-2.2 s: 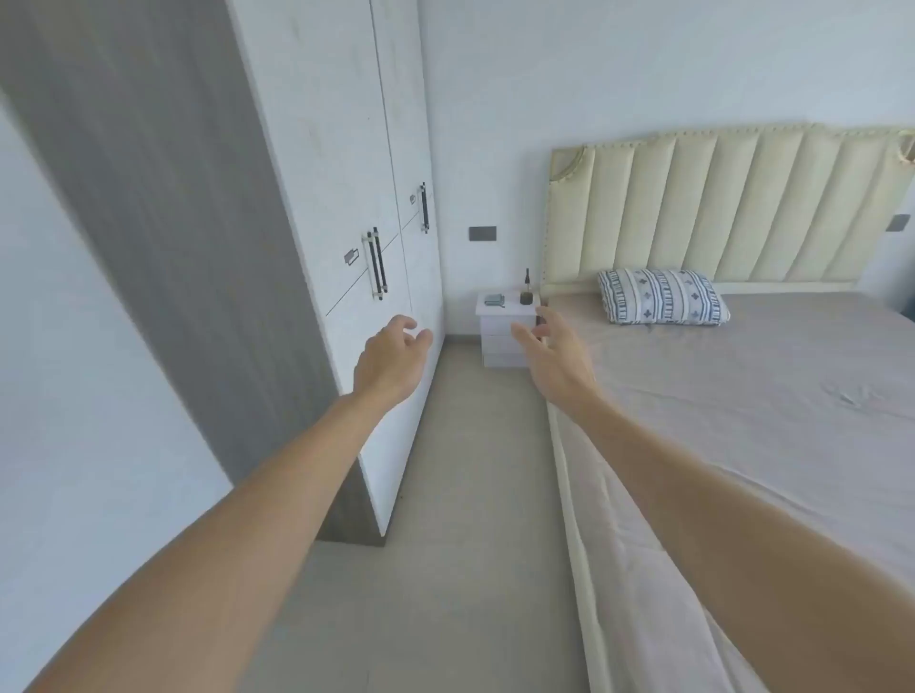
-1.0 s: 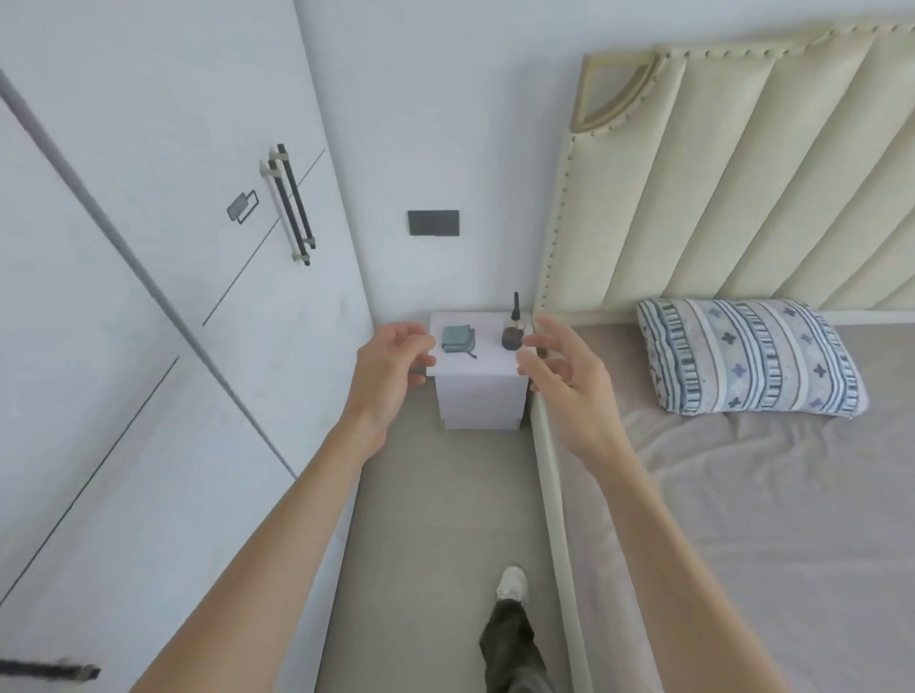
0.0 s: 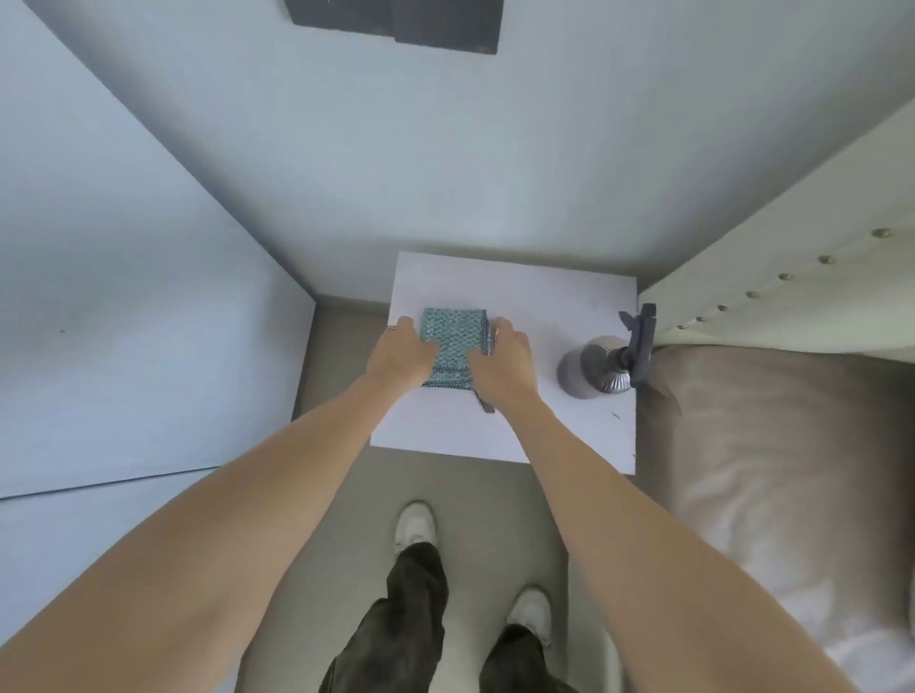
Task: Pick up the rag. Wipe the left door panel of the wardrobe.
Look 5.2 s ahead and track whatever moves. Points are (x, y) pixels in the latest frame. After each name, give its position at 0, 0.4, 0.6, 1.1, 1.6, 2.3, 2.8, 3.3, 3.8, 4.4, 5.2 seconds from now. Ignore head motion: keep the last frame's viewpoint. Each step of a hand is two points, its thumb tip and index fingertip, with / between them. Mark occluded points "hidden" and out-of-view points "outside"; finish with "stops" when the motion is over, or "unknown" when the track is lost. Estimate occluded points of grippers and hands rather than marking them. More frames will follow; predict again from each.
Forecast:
left hand: (429, 338)/(409, 329) (449, 346)/(457, 340) (431, 334)/(441, 326) unknown
right hand: (476, 348)/(493, 319) (471, 345)/(471, 340) (472, 332)/(462, 328) unknown

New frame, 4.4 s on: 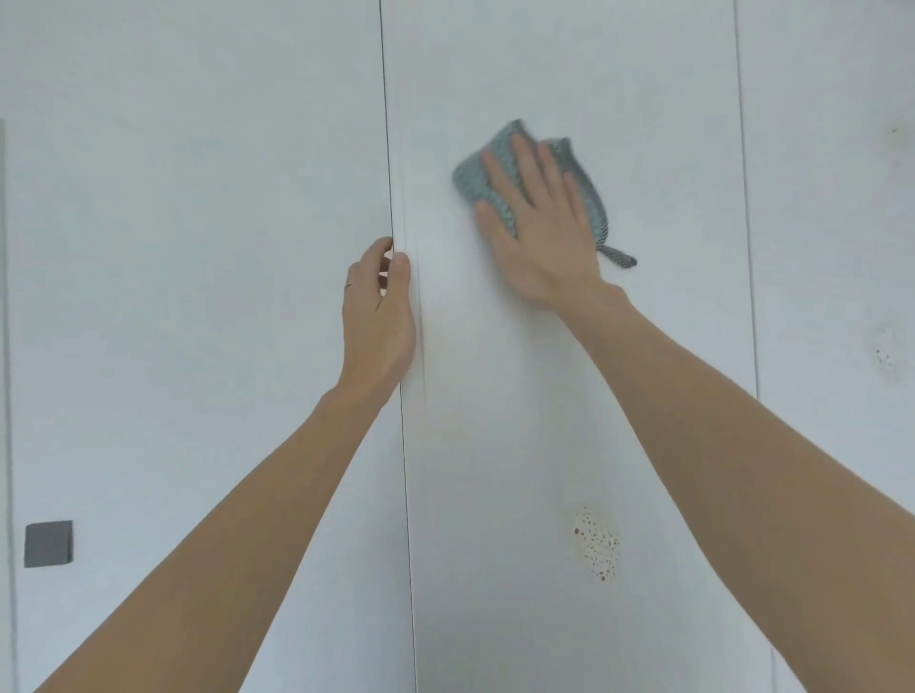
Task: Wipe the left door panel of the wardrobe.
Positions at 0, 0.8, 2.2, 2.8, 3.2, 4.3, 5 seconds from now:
teal knitted rag: (530, 189) (443, 64) (484, 64) (514, 70) (683, 45) (451, 40) (454, 121)
left hand: (401, 255)/(409, 247) (388, 147)/(409, 151) (399, 157)/(383, 129) (410, 156)/(417, 126) (411, 166)/(433, 130) (400, 166)/(377, 139) (402, 170)/(409, 154)
right hand: (485, 205)/(493, 152) (403, 91)/(381, 33) (436, 81)/(435, 21) (468, 80)/(473, 22) (640, 28)/outside (405, 55)/outside (412, 151)/(394, 99)

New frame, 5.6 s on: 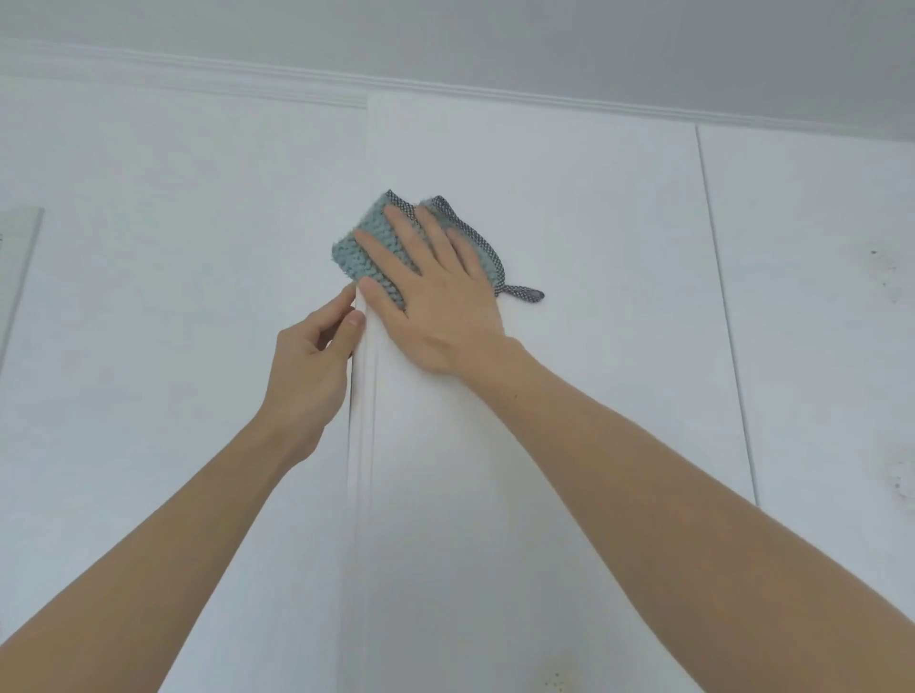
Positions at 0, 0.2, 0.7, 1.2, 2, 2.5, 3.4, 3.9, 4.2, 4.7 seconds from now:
teal knitted rag: (419, 253) (597, 238) (423, 284) (460, 289) (415, 326) (499, 340) (492, 387) (477, 391) (556, 405) (415, 480)
left hand: (353, 315)/(358, 286) (356, 320)/(360, 289) (354, 323)/(375, 297) (352, 323)/(358, 292) (347, 347)/(363, 307) (341, 350)/(356, 309) (341, 358)/(357, 323) (347, 362)/(358, 326) (341, 361)/(359, 328) (344, 408)/(353, 365)
right hand: (367, 284)/(363, 231) (554, 229)/(571, 191) (385, 318)/(372, 267) (416, 306)/(428, 250) (374, 360)/(367, 307) (453, 344)/(474, 293) (457, 417)/(450, 362) (432, 403)/(448, 348) (517, 429)/(517, 374) (362, 526)/(351, 460)

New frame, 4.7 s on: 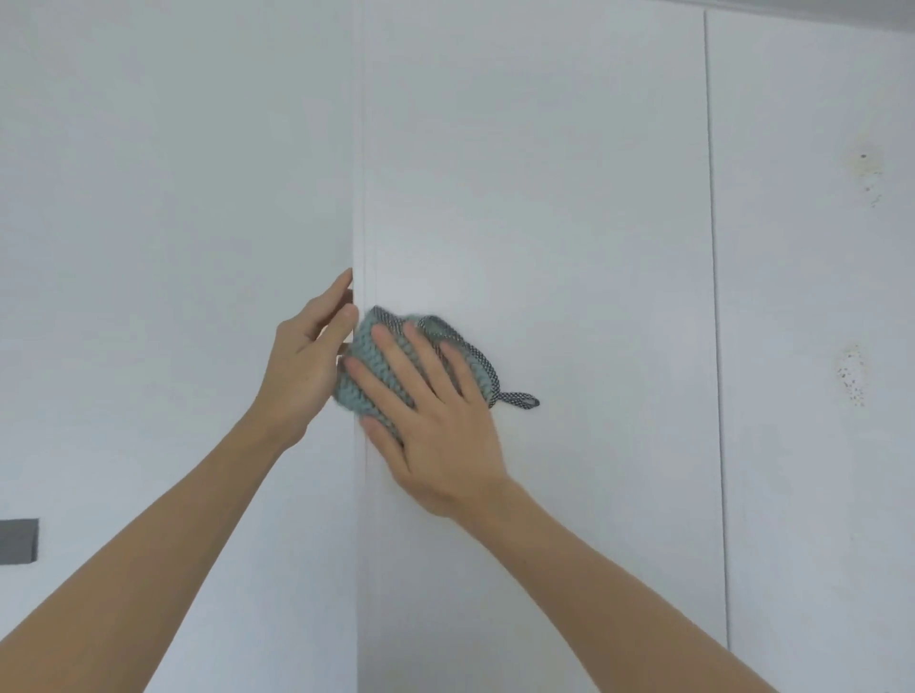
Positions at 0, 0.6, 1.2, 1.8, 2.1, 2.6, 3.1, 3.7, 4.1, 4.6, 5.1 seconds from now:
teal knitted rag: (416, 369) (500, 354) (501, 393) (624, 424) (427, 502) (524, 449) (652, 476) (685, 511) (437, 610) (503, 535) (661, 555)
left hand: (347, 306)/(352, 266) (350, 311)/(361, 273) (361, 350)/(366, 317) (365, 346)/(373, 314) (362, 346)/(364, 315) (358, 356)/(368, 315) (361, 382)/(359, 345) (363, 397)/(357, 363) (367, 403)/(354, 369) (369, 423)/(358, 381) (370, 465)/(357, 417)
right hand: (370, 407)/(357, 352) (449, 366)/(473, 312) (457, 398)/(481, 347) (576, 403)/(616, 373) (394, 540)/(375, 490) (479, 443)/(509, 398) (610, 457)/(648, 424) (645, 492)/(676, 458) (400, 657)/(382, 605) (458, 532)/(488, 482) (621, 541)/(652, 504)

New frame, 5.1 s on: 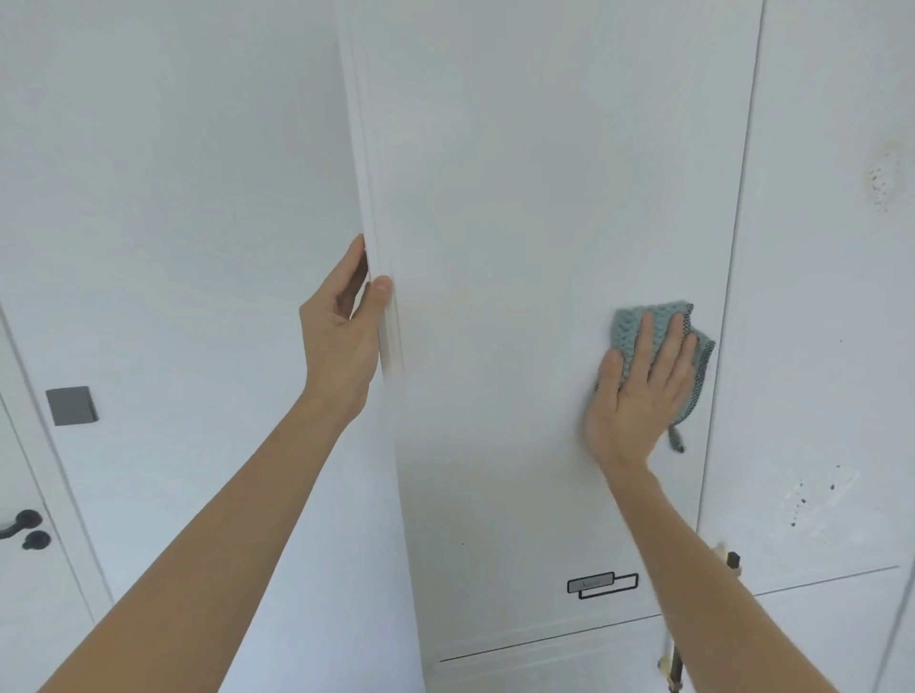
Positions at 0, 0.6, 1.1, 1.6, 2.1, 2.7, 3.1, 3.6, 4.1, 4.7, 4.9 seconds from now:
teal knitted rag: (659, 359) (589, 422) (453, 486) (574, 353) (669, 325) (608, 315) (463, 426) (496, 344) (537, 492) (601, 525) (667, 481)
left hand: (386, 286)/(366, 242) (379, 303)/(364, 266) (381, 336)/(370, 295) (381, 345)/(371, 306) (382, 347)/(373, 310) (382, 350)/(377, 310) (379, 353)/(376, 311) (383, 394)/(374, 355) (391, 433)/(377, 394) stops
right hand: (623, 350)/(656, 317) (555, 435)/(559, 392) (429, 512)/(410, 479) (531, 341)/(568, 303) (631, 310)/(673, 276) (577, 328)/(583, 281) (433, 458)/(420, 419) (458, 352)/(476, 306) (502, 497)/(509, 457) (572, 521)/(595, 483) (660, 462)/(695, 453)

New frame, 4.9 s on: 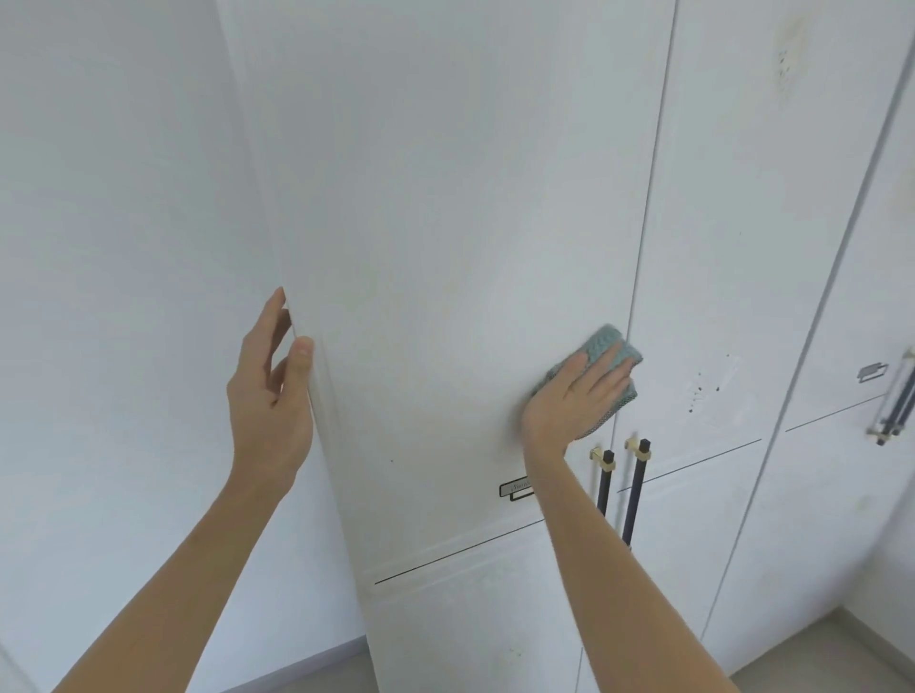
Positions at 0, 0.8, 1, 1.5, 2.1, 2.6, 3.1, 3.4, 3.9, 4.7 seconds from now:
teal knitted rag: (592, 376) (474, 209) (438, 274) outside outside outside outside outside outside outside
left hand: (303, 338)/(281, 291) (284, 273)/(273, 232) (275, 218)/(267, 185) outside outside outside outside outside outside outside
right hand: (587, 356)/(617, 348) (429, 222)/(447, 166) (404, 309)/(383, 261) (315, 33)/outside outside outside outside outside outside outside

